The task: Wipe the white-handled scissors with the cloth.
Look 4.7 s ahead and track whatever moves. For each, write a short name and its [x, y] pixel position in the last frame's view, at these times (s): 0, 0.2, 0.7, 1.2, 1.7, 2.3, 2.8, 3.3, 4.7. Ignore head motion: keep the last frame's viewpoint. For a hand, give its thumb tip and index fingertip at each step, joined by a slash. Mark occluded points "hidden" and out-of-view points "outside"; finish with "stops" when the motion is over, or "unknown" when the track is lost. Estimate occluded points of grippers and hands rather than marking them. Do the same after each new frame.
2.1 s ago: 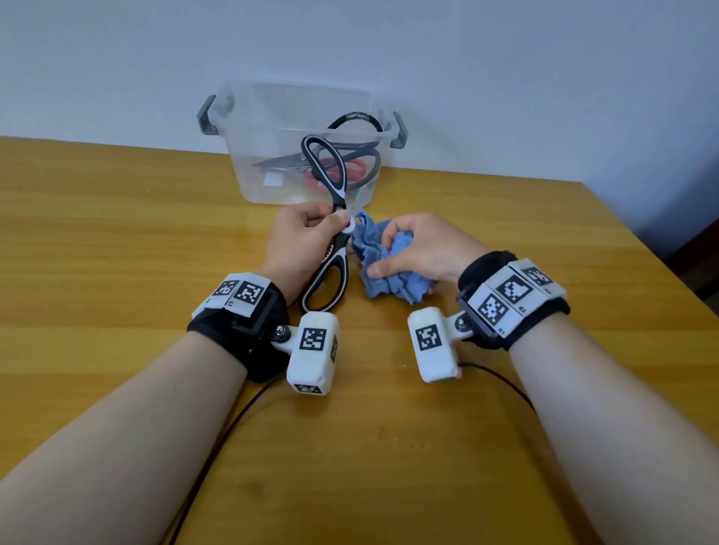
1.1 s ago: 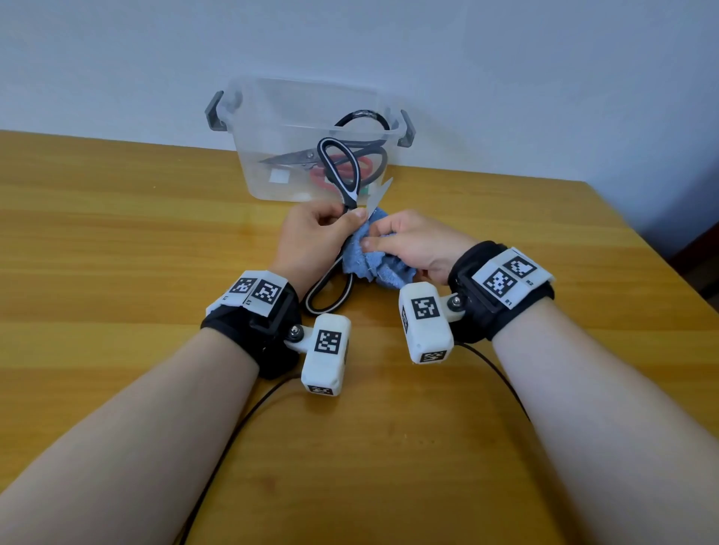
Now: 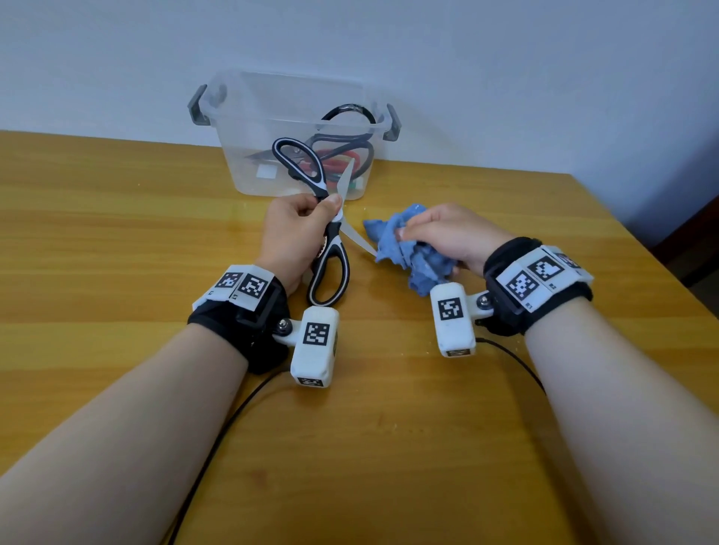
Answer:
black-and-white handled scissors: [335, 218] [337, 219] [333, 215] [335, 216] [327, 211] [328, 215] [332, 215] [334, 214] [355, 221]
blue cloth: [408, 248] [378, 230] [359, 240] [381, 262] [404, 244] [361, 233] [361, 244] [383, 262] [380, 226]
left hand: [336, 193]/[329, 228] [338, 196]/[326, 230] [337, 196]/[330, 223] [339, 192]/[330, 225] [324, 189]/[316, 218] [332, 197]/[321, 224] [337, 195]/[328, 227] [334, 190]/[328, 224] [366, 223]/[361, 236]
right hand: [399, 233]/[404, 249] [363, 213]/[363, 228] [341, 234]/[349, 249] [374, 261]/[401, 263] [392, 229]/[422, 231] [324, 230]/[351, 244] [341, 242]/[354, 252] [368, 265]/[390, 274] [362, 207]/[361, 218]

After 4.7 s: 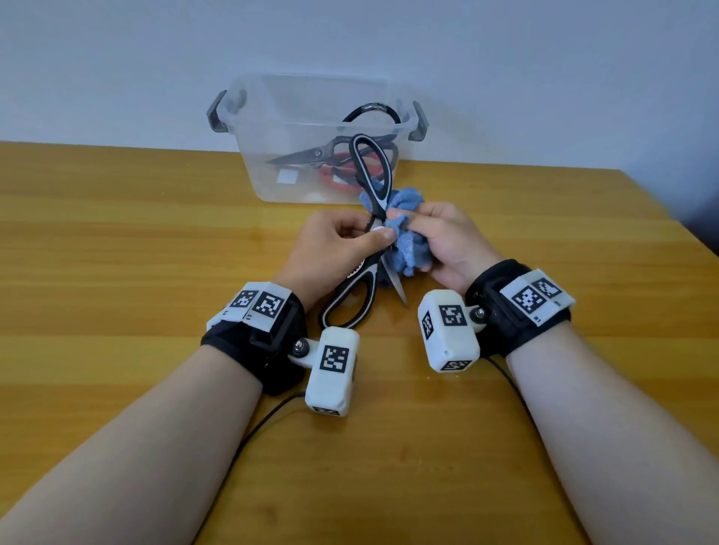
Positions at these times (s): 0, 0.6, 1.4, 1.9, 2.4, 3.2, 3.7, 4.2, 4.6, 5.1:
black-and-white handled scissors: [377, 229] [381, 224] [376, 220] [382, 224] [362, 207] [304, 188] [373, 223] [380, 224] [360, 207] [300, 186]
blue cloth: [404, 234] [417, 212] [399, 226] [420, 205] [413, 213] [416, 228] [397, 227] [426, 200] [387, 244] [408, 230]
left hand: [389, 231]/[383, 246] [390, 227]/[368, 250] [383, 219]/[384, 233] [388, 229]/[386, 243] [367, 205]/[357, 236] [305, 175]/[308, 206] [379, 218]/[373, 242] [386, 228]/[382, 244] [366, 199]/[355, 230] [303, 176]/[308, 206]
right hand: [385, 214]/[384, 225] [406, 196]/[401, 205] [394, 211]/[387, 220] [419, 195]/[413, 201] [416, 190]/[402, 207] [400, 220]/[418, 233] [394, 213]/[386, 220] [431, 186]/[423, 198] [369, 226]/[369, 236] [395, 222]/[401, 240]

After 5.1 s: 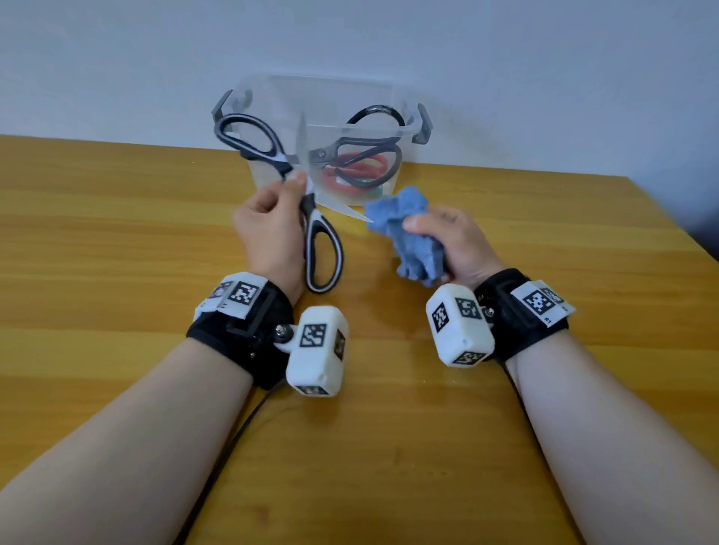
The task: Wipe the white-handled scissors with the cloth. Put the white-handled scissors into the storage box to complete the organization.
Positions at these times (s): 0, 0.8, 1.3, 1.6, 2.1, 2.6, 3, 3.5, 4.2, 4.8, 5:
black-and-white handled scissors: [302, 187] [381, 222] [375, 222] [356, 203] [347, 201] [329, 188] [317, 189] [324, 160] outside hidden hidden
blue cloth: [409, 233] [409, 221] [453, 199] [384, 236] [380, 240] [397, 234] [420, 218] [480, 226] [490, 231] stops
left hand: [305, 177]/[309, 207] [390, 225]/[392, 233] [380, 221]/[365, 245] [362, 204]/[369, 210] [346, 192]/[347, 215] [328, 184]/[331, 208] [316, 181]/[321, 202] [336, 147]/[334, 158] outside outside/[530, 16] unknown
right hand: [396, 224]/[402, 243] [397, 208]/[391, 212] [455, 179]/[446, 193] [372, 218]/[365, 226] [365, 231]/[356, 237] [382, 233]/[377, 236] [417, 206]/[419, 221] [460, 185]/[485, 172] outside unknown

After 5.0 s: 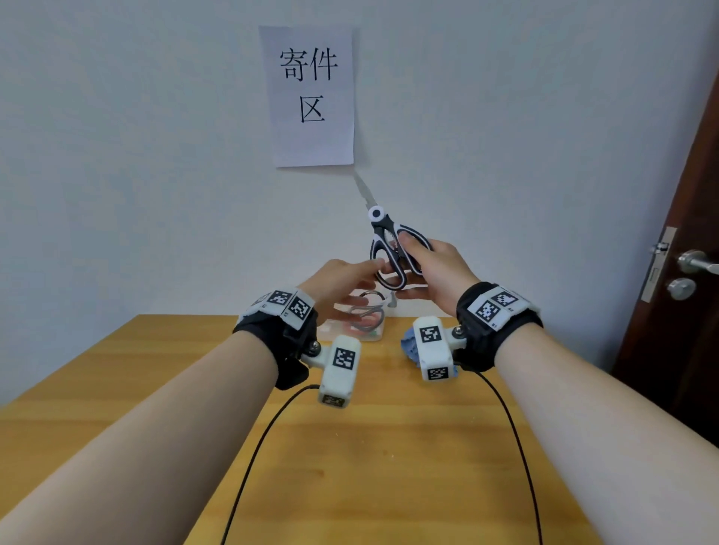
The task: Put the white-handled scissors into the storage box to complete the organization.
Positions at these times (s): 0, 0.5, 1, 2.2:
black-and-white handled scissors: [384, 228] [364, 257] [372, 261] [363, 320]
clear plastic storage box: [353, 314] [353, 314] [353, 314] [366, 303]
left hand: [386, 257]/[381, 281] [345, 235]/[345, 241] [337, 248]/[336, 253] [333, 297]/[327, 293]
right hand: [401, 234]/[389, 251] [380, 253]/[381, 273] [395, 259]/[397, 269] [405, 295]/[403, 299]

